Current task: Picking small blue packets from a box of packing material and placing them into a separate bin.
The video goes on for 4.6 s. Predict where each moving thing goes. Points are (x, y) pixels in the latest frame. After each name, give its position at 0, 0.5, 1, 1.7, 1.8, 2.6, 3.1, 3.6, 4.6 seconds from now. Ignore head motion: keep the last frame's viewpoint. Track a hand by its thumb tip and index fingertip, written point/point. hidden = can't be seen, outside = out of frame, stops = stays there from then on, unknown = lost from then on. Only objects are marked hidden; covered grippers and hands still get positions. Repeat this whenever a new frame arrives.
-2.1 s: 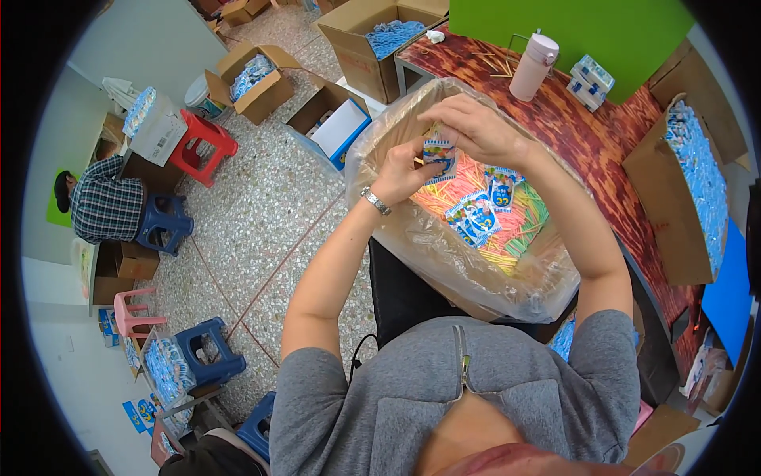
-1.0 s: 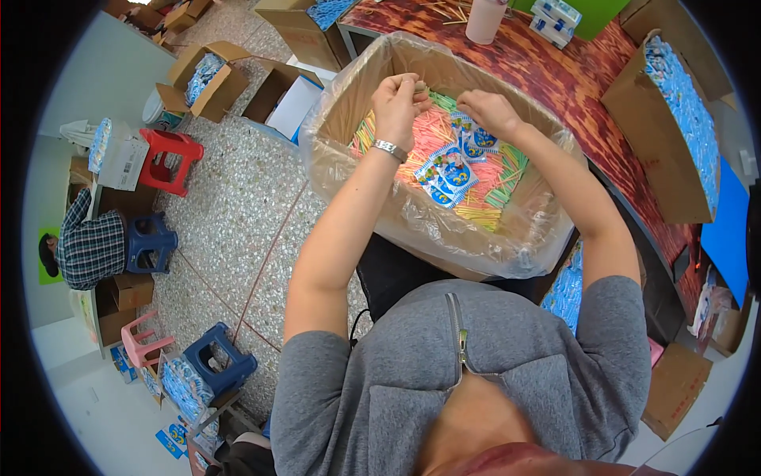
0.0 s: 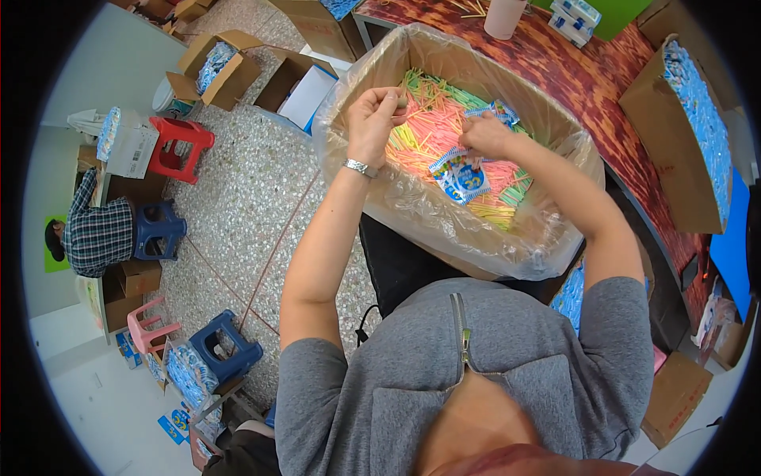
small blue printed packet: (463, 174) (428, 98) (401, 97) (390, 84) (391, 83) (386, 69) (415, 75) (421, 80) (476, 103)
bunch of pink candy straws: hidden hidden hidden hidden hidden (437, 126) (447, 95) (445, 69) hidden
left hand: (395, 92)/(400, 93) (420, 102)/(424, 108) (403, 106)/(395, 111) (390, 96)/(375, 108) (392, 96)/(376, 109) (394, 79)/(389, 90) (421, 89)/(407, 101) (422, 98)/(402, 98) (451, 113)/(451, 107)
right hand: (472, 156)/(472, 145) (425, 83)/(432, 77) (397, 83)/(398, 78) (430, 118)/(431, 117) (427, 119)/(428, 116) (428, 117)/(427, 132) (441, 105)/(443, 122) (452, 79)/(470, 71) (442, 112)/(448, 86)

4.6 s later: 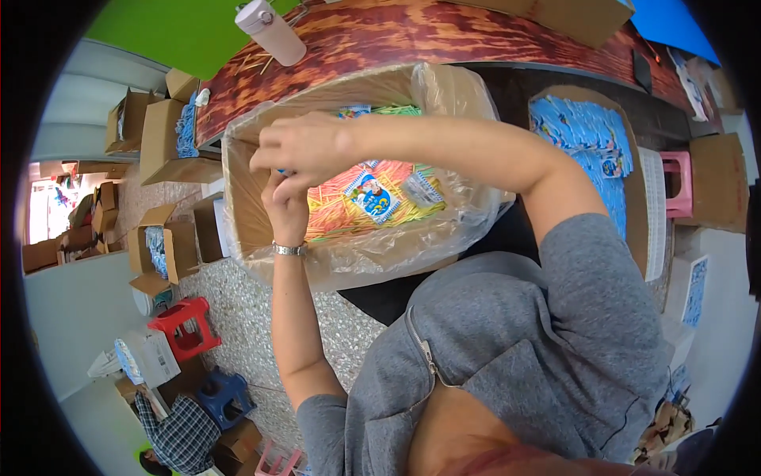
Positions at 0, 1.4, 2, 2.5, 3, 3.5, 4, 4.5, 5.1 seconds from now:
small blue printed packet: (373, 198) (307, 167) (290, 168) (293, 155) (309, 155) (310, 170) (244, 209) stops
left hand: (303, 170)/(300, 165) (289, 179)/(290, 177) (283, 183)/(284, 183) (308, 164)/(301, 168) (321, 169)/(317, 168) (320, 186)/(313, 190) (249, 208)/(249, 208) stops
right hand: (285, 188)/(272, 164) (303, 163)/(302, 154) (295, 163)/(285, 161) (298, 150)/(295, 148) (302, 163)/(299, 159) (307, 171)/(294, 165) (322, 171)/(321, 167) (311, 194)/(314, 180) (304, 193)/(317, 193)

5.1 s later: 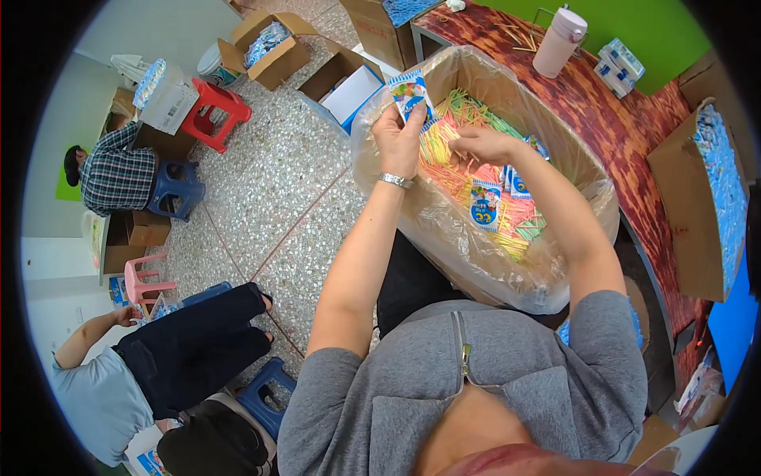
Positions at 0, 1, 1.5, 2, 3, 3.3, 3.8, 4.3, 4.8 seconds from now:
small blue printed packet: (411, 99) (460, 120) (458, 118) (464, 131) (514, 158) hidden hidden hidden hidden
small blue printed packet: (484, 205) (484, 205) (484, 205) (484, 205) (484, 205) (486, 198) (481, 138) (409, 109) (395, 107)
bunch of yellow and pink candy straws: (449, 136) (503, 104) (487, 99) (490, 117) hidden hidden hidden hidden hidden
left hand: (421, 102)/(421, 103) (460, 133)/(449, 133) (459, 137)/(447, 125) (464, 139)/(452, 127) (459, 134)/(460, 129) (460, 140)/(458, 131) (472, 131)/(473, 134) (410, 104)/(408, 99) (402, 106)/(401, 100)
right hand: (452, 146)/(457, 157) (504, 123)/(511, 120) (493, 115)/(508, 111) (508, 135)/(513, 115) (505, 173)/(507, 157) (491, 186)/(499, 180) (473, 109)/(478, 105) (445, 124)/(450, 125) (427, 134)/(440, 123)

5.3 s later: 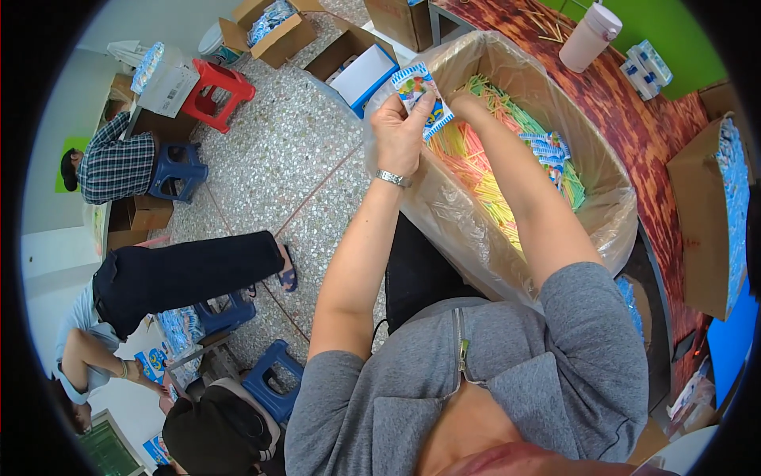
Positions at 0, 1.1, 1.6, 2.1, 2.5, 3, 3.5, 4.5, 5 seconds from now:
small blue printed packet: (422, 101) (528, 134) (511, 115) (439, 89) (430, 99) (431, 102) (483, 107) (522, 155) (534, 178)
bunch of yellow-green candy straws: hidden (503, 177) (497, 182) (494, 93) (488, 92) (482, 92) (495, 165) (520, 101) (526, 129)
left hand: (428, 94)/(428, 90) (513, 107)/(510, 109) (503, 96)/(504, 97) (434, 76)/(433, 73) (439, 98)/(438, 95) (442, 98)/(441, 95) (477, 94)/(472, 96) (500, 137)/(479, 132) (501, 149)/(490, 133)
right hand: (450, 118)/(452, 106) (489, 164)/(484, 172) (483, 164)/(480, 174) (484, 98)/(490, 102) (482, 100)/(489, 98) (492, 99)/(492, 95) (485, 151)/(483, 161) (521, 125)/(506, 93) (526, 151)/(502, 94)

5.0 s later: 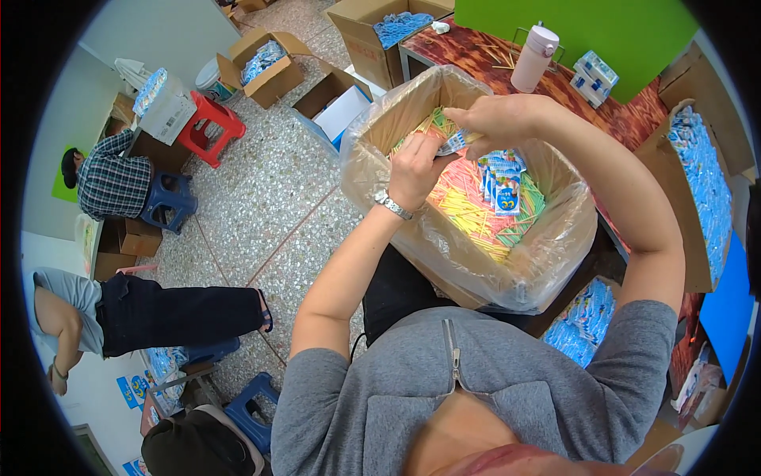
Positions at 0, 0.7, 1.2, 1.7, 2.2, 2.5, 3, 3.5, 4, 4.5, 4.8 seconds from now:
small blue printed packet: (452, 144) (504, 165) hidden hidden hidden hidden hidden hidden hidden hidden hidden
stack of blue printed packets: (502, 182) (502, 182) (502, 184) (504, 193) (503, 198) (505, 191) (501, 188) (481, 178) (474, 166) (494, 165) (489, 164)
left hand: (453, 158)/(442, 144) (479, 156)/(475, 147) (489, 181)/(481, 161) (495, 194)/(491, 172) (489, 190)/(491, 176) (493, 188)/(493, 173) (498, 194)/(495, 173) (477, 182)/(483, 160) (468, 171)/(473, 146) (483, 175)/(484, 156) (476, 177)/(481, 154)
right hand: (471, 154)/(450, 112) (504, 158)/(498, 148) (508, 188)/(502, 172) (504, 197)/(506, 166) (504, 195)/(506, 166) (508, 186)/(511, 177) (502, 173)/(503, 168) (507, 184)/(515, 185) (504, 171)/(512, 165) (510, 173)/(502, 157) (503, 179)/(503, 161)

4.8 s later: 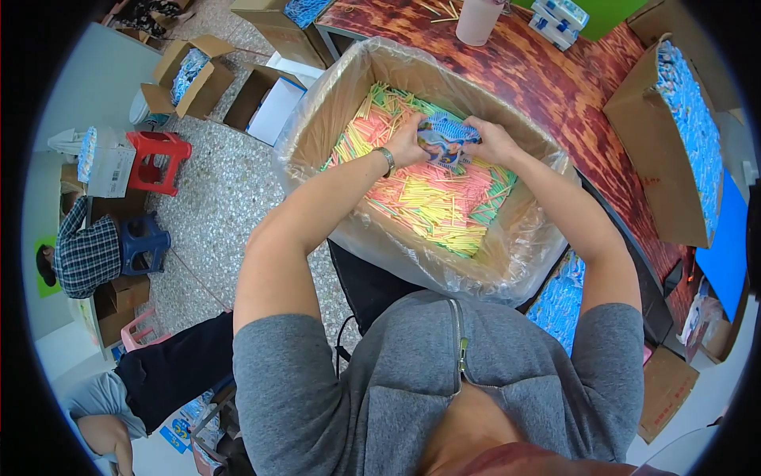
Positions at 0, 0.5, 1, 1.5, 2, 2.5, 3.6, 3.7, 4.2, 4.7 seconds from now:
stack of blue printed packets: (447, 140) (445, 146) (445, 140) (448, 143) (458, 115) (461, 78) (603, 144) (605, 144) (616, 174) (575, 318)
left hand: (435, 155)/(435, 127) (434, 160)/(435, 129) (438, 156)/(437, 127) (449, 151)/(445, 121) (462, 146)/(463, 108) (487, 109)/(469, 74) (597, 157)/(595, 118) (600, 155)/(597, 116) (603, 186)/(621, 148) (589, 251)/(607, 240)
right hand: (467, 151)/(463, 129) (453, 171)/(448, 115) (452, 161)/(448, 116) (454, 159)/(441, 112) (468, 133)/(457, 84) (474, 105)/(498, 61) (593, 158)/(612, 140) (593, 157)/(611, 139) (601, 182)/(629, 171) (568, 313)/(581, 316)

